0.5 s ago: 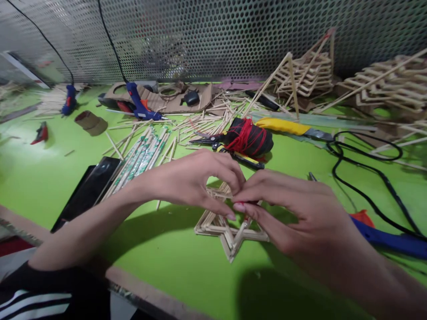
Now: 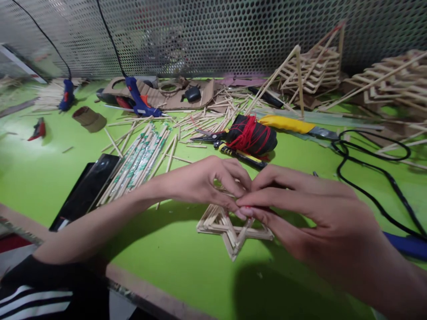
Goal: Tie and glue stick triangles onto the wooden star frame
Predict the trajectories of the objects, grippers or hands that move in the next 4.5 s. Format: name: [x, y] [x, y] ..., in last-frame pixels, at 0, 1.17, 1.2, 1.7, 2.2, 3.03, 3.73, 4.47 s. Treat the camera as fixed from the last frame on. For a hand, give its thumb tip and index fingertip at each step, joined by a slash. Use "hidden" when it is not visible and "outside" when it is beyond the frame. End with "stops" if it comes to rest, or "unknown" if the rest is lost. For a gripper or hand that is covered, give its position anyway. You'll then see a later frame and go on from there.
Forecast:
wooden stick star frame: [234, 222] [233, 222] [233, 221] [234, 215] [238, 212] [238, 212] [235, 216] [234, 205]
left hand: [247, 221]/[256, 220] [252, 214]/[259, 214] [252, 213]/[260, 213] [257, 210]/[260, 206] [253, 194]/[261, 187] [256, 201]/[265, 193] [252, 208]/[260, 198] [256, 201]/[260, 192]
right hand: [248, 201]/[238, 210] [267, 197]/[253, 202] [267, 197]/[253, 202] [288, 206]/[261, 211] [276, 202]/[263, 203] unknown

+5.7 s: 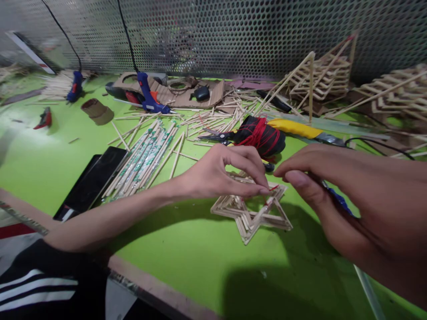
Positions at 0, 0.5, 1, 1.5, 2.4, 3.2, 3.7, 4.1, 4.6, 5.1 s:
wooden stick star frame: [252, 205] [254, 213] [253, 213] [252, 214] [252, 215] [255, 207] [259, 211] [259, 215] [259, 218] [260, 220]
left hand: [267, 204]/[273, 191] [271, 201]/[276, 192] [267, 203]/[277, 193] [266, 207]/[275, 193] [274, 200]/[274, 194] [267, 201]/[274, 192] [269, 190]/[289, 193] [265, 192]/[261, 199] [266, 198]/[263, 202] [258, 195]/[265, 202]
right hand: [294, 178]/[283, 186] [302, 191]/[277, 190] [295, 178]/[280, 172] [286, 196]/[282, 206] unknown

